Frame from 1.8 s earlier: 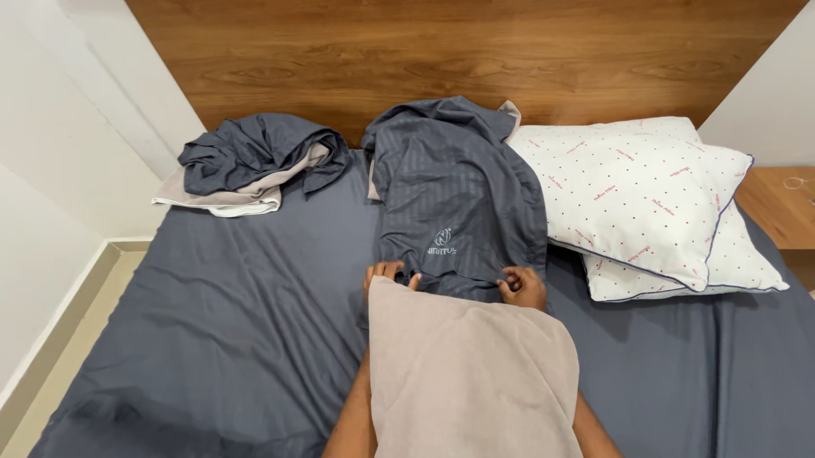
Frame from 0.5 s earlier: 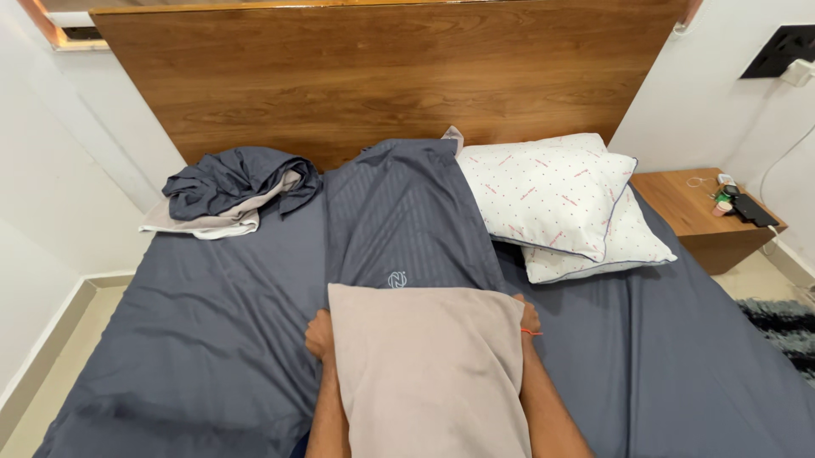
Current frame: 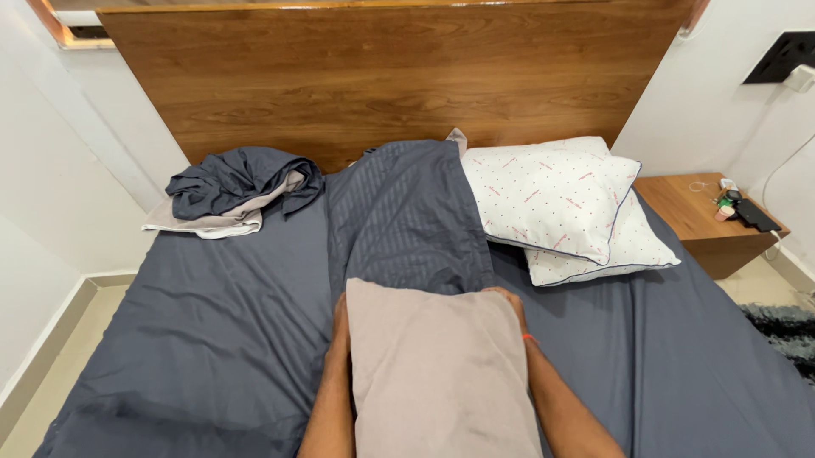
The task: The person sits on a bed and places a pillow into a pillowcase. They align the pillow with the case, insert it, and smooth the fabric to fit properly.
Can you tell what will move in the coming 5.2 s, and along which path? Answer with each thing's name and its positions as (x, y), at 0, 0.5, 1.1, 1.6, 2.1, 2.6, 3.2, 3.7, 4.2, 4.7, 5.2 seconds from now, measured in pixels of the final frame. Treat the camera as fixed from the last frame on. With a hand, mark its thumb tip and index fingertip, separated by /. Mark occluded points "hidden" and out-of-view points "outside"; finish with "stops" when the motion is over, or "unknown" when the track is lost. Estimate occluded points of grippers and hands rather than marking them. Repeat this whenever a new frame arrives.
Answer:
beige pillow: (442, 382) (442, 384) (445, 386) (445, 394) (449, 411) (450, 437) (445, 435) (450, 439) (456, 452) (459, 457) (460, 451)
dark gray striped pillowcase with logo: (410, 223) (405, 222) (405, 220) (408, 224) (415, 240) (420, 263) (418, 262) (424, 263) (415, 279) (420, 281) (425, 275)
left hand: (368, 296)/(369, 296) (355, 289)/(357, 289) (360, 286)/(370, 290) (360, 310)/(368, 295) (378, 329)/(365, 322) (352, 363)/(357, 365) (356, 362)/(349, 348) (371, 359)/(372, 350) (348, 375)/(344, 376) (379, 385)/(379, 374) (379, 372)/(364, 362)
right hand: (478, 305)/(474, 305) (477, 297)/(474, 299) (507, 296)/(488, 289) (496, 324)/(484, 311) (508, 330)/(514, 332) (525, 354)/(528, 353) (510, 351)/(513, 338) (503, 356)/(503, 342) (538, 372)/(546, 357) (535, 374)/(531, 365) (517, 381)/(529, 347)

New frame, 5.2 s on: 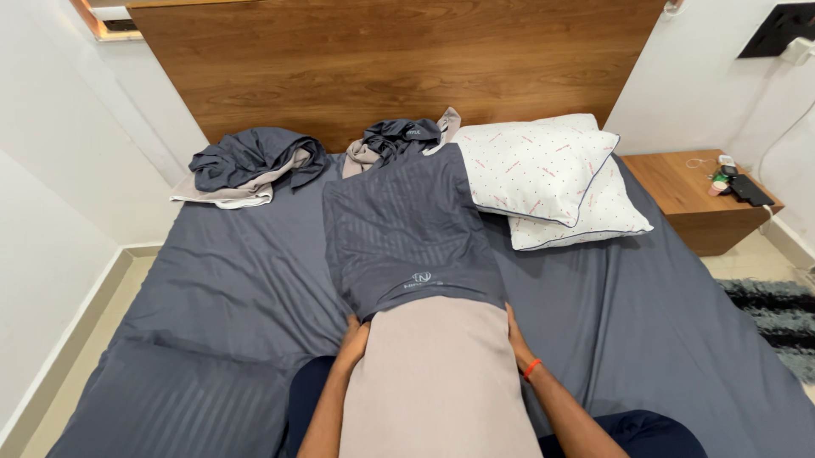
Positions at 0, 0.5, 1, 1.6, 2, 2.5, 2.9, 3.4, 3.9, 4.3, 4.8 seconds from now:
beige pillow: (437, 382) (457, 391) (460, 393) (464, 408) (460, 412) (455, 419) (454, 413) (462, 405) (455, 422) (456, 426) (460, 429)
dark gray striped pillowcase with logo: (410, 233) (413, 249) (420, 250) (421, 261) (434, 273) (435, 286) (438, 286) (442, 280) (436, 284) (436, 289) (434, 290)
left hand: (369, 316)/(357, 309) (379, 336)/(367, 329) (403, 324)/(399, 309) (476, 318)/(477, 311) (424, 319)/(429, 310) (389, 349)/(384, 347) (386, 337)/(367, 353) (418, 314)/(416, 313) (405, 325)/(393, 330) (399, 324)/(386, 340) (451, 343)/(443, 327)
right hand: (489, 325)/(502, 297) (524, 316)/(521, 307) (503, 317)/(510, 297) (516, 323)/(515, 325) (521, 324)/(516, 310) (522, 351)/(525, 354) (519, 343)/(528, 356) (508, 317)/(509, 315) (511, 326)/(515, 332) (507, 333)/(514, 341) (507, 345)/(507, 348)

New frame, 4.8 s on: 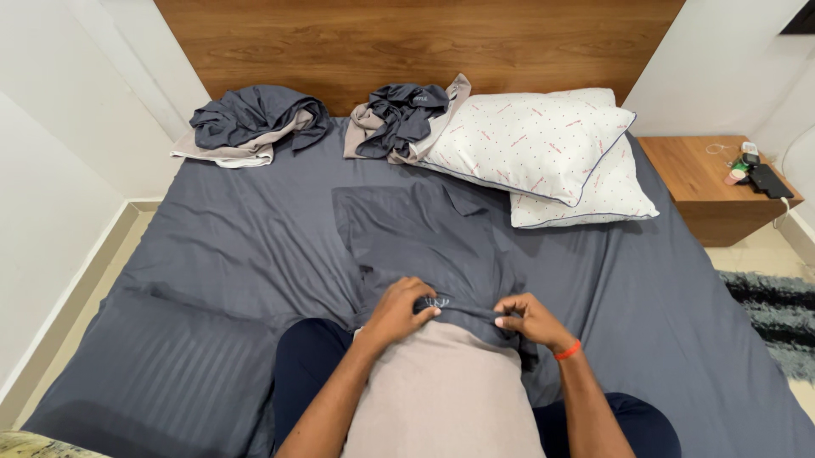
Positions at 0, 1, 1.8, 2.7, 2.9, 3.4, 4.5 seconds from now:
beige pillow: (441, 394) (449, 377) (454, 383) (439, 382) stops
left hand: (437, 312)/(431, 296) (487, 271)/(472, 251) (496, 311)/(489, 291) (375, 285)/(373, 284) (373, 285)/(370, 288) (398, 308)/(373, 319) (388, 290)/(384, 291)
right hand: (496, 318)/(496, 321) (518, 276)/(519, 275) (519, 299)/(526, 296) (495, 296)/(497, 299) (498, 307)/(501, 314) (501, 296)/(497, 299) (486, 304)/(507, 286)

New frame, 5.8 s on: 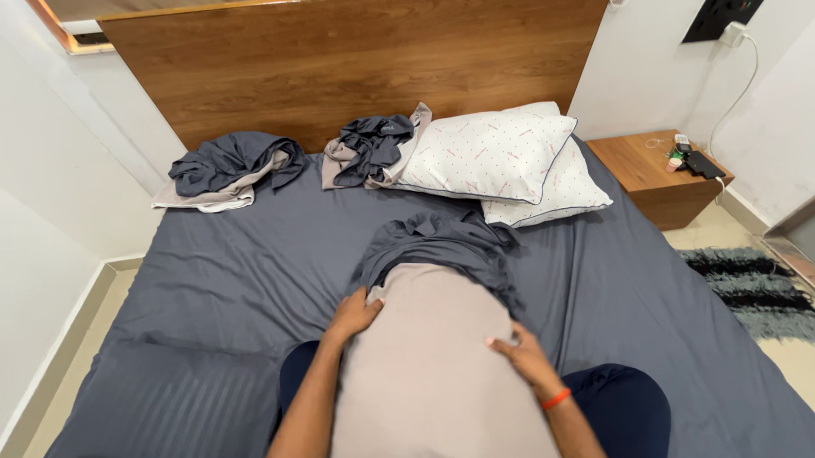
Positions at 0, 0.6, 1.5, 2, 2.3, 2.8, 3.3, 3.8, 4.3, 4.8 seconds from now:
beige pillow: (436, 371) (446, 364) (467, 365) (447, 350) (446, 351) (440, 372) (453, 420) (455, 427) (454, 420) (452, 416)
dark gray striped pillowcase with logo: (436, 247) (426, 249) (440, 291) (418, 260) (418, 265) (411, 257) (417, 271) (417, 275) (421, 274) (420, 281)
left hand: (384, 298)/(367, 286) (406, 276)/(404, 272) (418, 236)/(412, 230) (335, 177)/(332, 169) (374, 233)/(355, 207) (402, 306)/(393, 280) (413, 314)/(403, 306) (401, 316)/(396, 323) (371, 325)/(359, 338) (367, 342)/(358, 351)
right hand: (487, 339)/(496, 322) (476, 285)/(472, 275) (482, 218)/(482, 219) (443, 161)/(443, 151) (441, 220)/(443, 190) (470, 297)/(467, 287) (478, 298)/(479, 302) (481, 315)/(478, 318) (482, 315)/(484, 315) (495, 312)/(500, 319)

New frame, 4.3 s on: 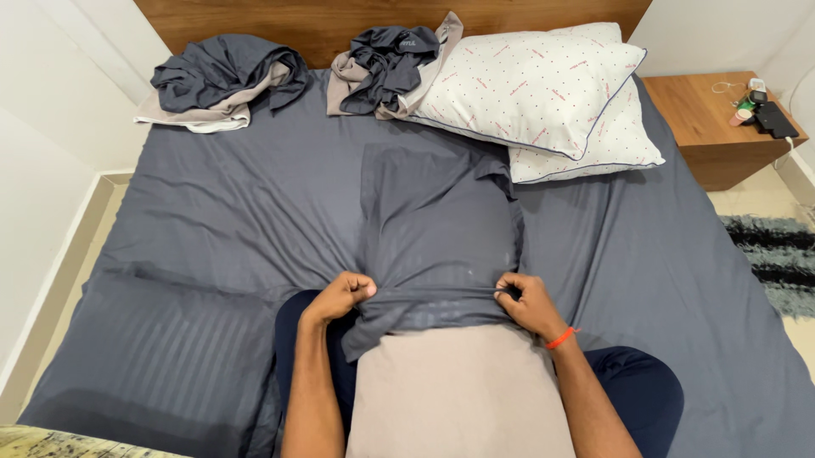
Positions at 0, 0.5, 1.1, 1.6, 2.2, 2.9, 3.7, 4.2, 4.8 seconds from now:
beige pillow: (455, 394) (454, 391) (454, 393) (454, 389) (451, 388) (451, 388) (450, 383) (438, 385) (444, 395)
dark gray striped pillowcase with logo: (439, 242) (436, 249) (439, 254) (439, 250) (439, 251) (440, 251) (443, 258) (440, 257) (434, 268)
left hand: (380, 288)/(366, 298) (374, 306)/(364, 314) (375, 307)/(350, 311) (414, 293)/(408, 282) (407, 290)/(402, 288) (404, 301)/(401, 278) (386, 274)/(385, 276) (372, 287)/(373, 285) (379, 318)/(375, 313)
right hand: (499, 293)/(501, 293) (513, 291)/(518, 299) (508, 288)/(532, 309) (488, 292)/(489, 289) (498, 281)/(503, 289) (490, 300)/(487, 284) (496, 284)/(499, 292) (423, 294)/(421, 279) (440, 305)/(441, 302)

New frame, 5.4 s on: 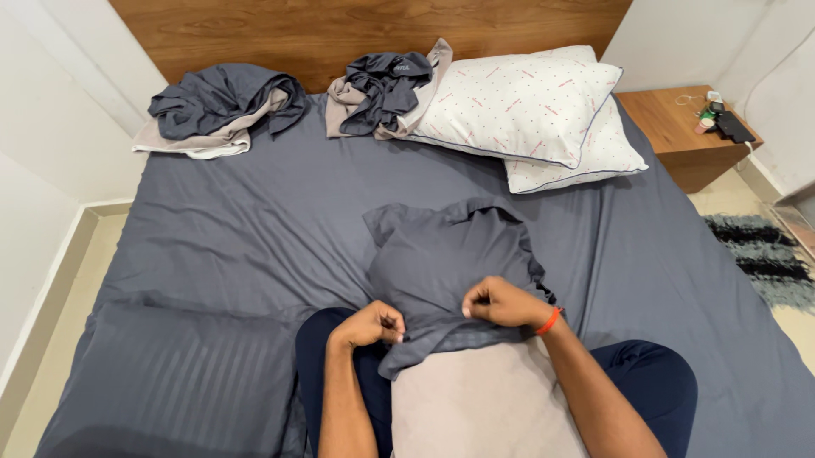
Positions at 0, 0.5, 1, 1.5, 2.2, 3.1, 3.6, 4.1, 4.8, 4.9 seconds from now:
beige pillow: (479, 405) (479, 398) (477, 400) (490, 397) (499, 402) (483, 407) (488, 399) (392, 350) (485, 336) (483, 335)
dark gray striped pillowcase with logo: (453, 280) (454, 278) (451, 277) (454, 273) (469, 272) (462, 281) (467, 273) (415, 141) (458, 219) (455, 218)
left hand: (401, 342)/(399, 338) (406, 302)/(400, 296) (401, 307)/(400, 312) (395, 290)/(388, 297) (494, 298)/(486, 289) (411, 285)/(379, 275) (427, 299)/(412, 279) (435, 190)/(402, 124) (456, 265)/(454, 235) (444, 256)/(438, 221)
right hand: (467, 312)/(466, 315) (474, 293)/(478, 287) (485, 297)/(485, 299) (532, 280)/(526, 272) (536, 303)/(537, 305) (541, 289)/(550, 289) (532, 290)/(520, 296) (556, 291)/(571, 280) (530, 293)/(530, 299) (530, 283)/(531, 276)

